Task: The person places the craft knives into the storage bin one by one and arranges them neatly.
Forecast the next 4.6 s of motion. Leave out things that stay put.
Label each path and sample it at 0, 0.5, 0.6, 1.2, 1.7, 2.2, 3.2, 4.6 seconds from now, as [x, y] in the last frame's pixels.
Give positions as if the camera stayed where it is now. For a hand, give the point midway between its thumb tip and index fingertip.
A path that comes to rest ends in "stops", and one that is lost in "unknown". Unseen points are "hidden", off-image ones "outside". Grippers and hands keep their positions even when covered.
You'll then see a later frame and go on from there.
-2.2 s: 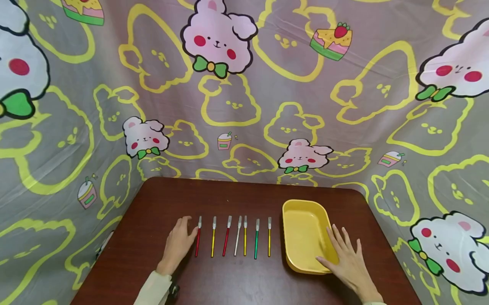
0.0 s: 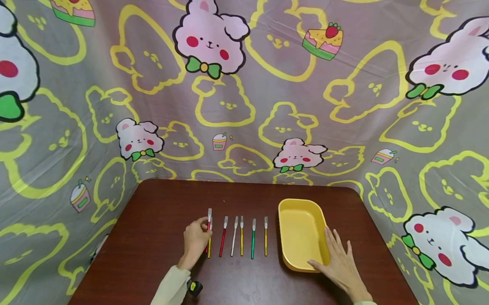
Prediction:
red craft knife: [209, 229] [231, 228] [237, 229] [272, 231] [296, 234] [307, 241] [318, 249] [317, 248]
left hand: [208, 225] [231, 224] [236, 224] [272, 227] [295, 229] [307, 237] [317, 245] [312, 232]

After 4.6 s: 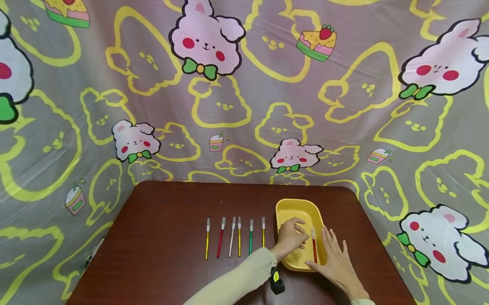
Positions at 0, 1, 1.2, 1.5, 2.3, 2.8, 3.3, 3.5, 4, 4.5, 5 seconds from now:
gold craft knife: [207, 238] [207, 238] [207, 238] [207, 238] [207, 238] [208, 239] [210, 239] [209, 238] [208, 238] [210, 232] [220, 228]
left hand: [308, 231] [267, 228] [259, 229] [242, 229] [210, 229] [207, 231] [208, 232] [209, 232] [208, 233] [211, 226] [220, 222]

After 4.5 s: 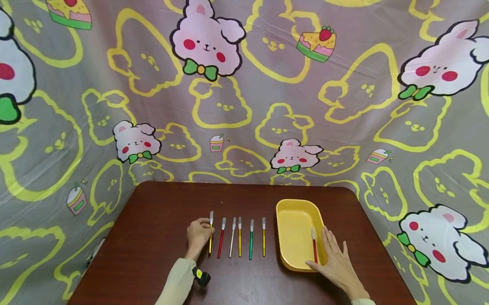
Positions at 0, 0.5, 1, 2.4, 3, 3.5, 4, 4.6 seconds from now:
gold craft knife: [211, 232] [221, 228] [234, 229] [296, 238] [307, 245] stops
left hand: [211, 226] [221, 223] [233, 223] [296, 230] [307, 239] stops

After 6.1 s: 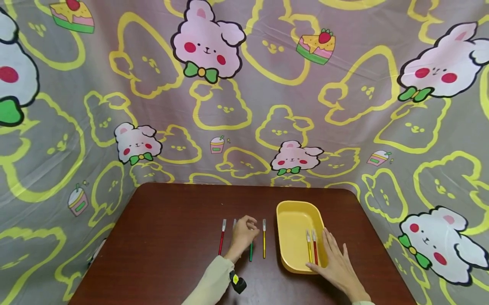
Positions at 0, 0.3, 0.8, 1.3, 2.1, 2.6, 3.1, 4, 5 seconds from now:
red craft knife: [222, 239] [222, 239] [221, 239] [221, 240] [222, 239] [221, 239] [222, 239] [229, 235] [256, 232]
left hand: [257, 227] [245, 229] [230, 230] [223, 233] [221, 234] [220, 233] [222, 233] [229, 228] [257, 227]

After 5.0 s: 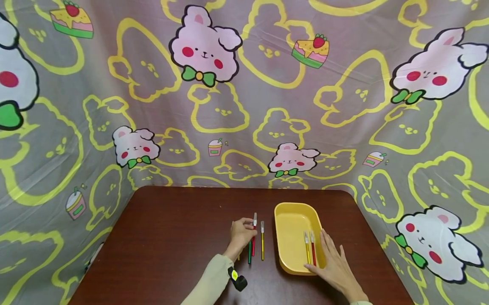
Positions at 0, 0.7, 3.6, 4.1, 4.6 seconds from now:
red craft knife: [254, 234] [274, 236] [305, 250] stops
left hand: [255, 229] [275, 231] [303, 244] [304, 240] [302, 234]

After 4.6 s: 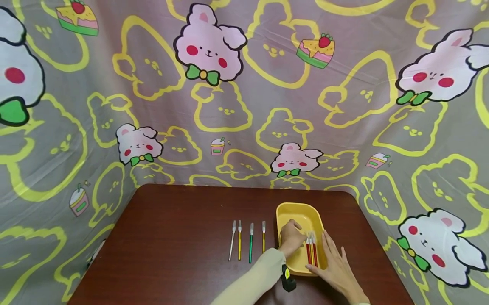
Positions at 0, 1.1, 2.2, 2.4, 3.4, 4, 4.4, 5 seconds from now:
silver craft knife: [231, 241] [231, 241] hidden hidden [232, 239] [231, 240] [232, 239] [237, 232]
left hand: [304, 234] [273, 229] [241, 233] [238, 233] [230, 237] [231, 236] [232, 237] [238, 228]

